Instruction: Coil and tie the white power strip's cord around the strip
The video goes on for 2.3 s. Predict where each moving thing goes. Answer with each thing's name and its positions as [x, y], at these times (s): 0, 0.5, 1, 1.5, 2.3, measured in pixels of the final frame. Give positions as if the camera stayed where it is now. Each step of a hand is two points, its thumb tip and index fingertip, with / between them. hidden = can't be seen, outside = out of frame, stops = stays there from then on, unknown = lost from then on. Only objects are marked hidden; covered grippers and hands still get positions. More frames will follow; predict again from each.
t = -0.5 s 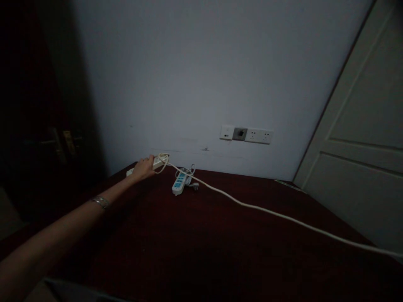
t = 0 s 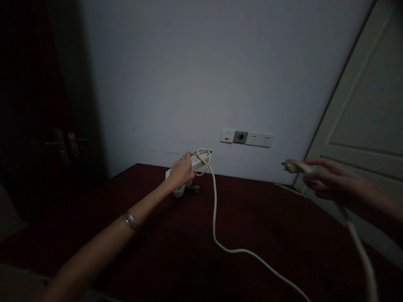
large white power strip with cord: [188, 165] [209, 186] [215, 200] [214, 206] [212, 201]
left hand: [193, 170]/[192, 158] [218, 193]/[210, 180] [224, 208]/[219, 191] [228, 210]/[225, 195] [223, 206]/[214, 193]

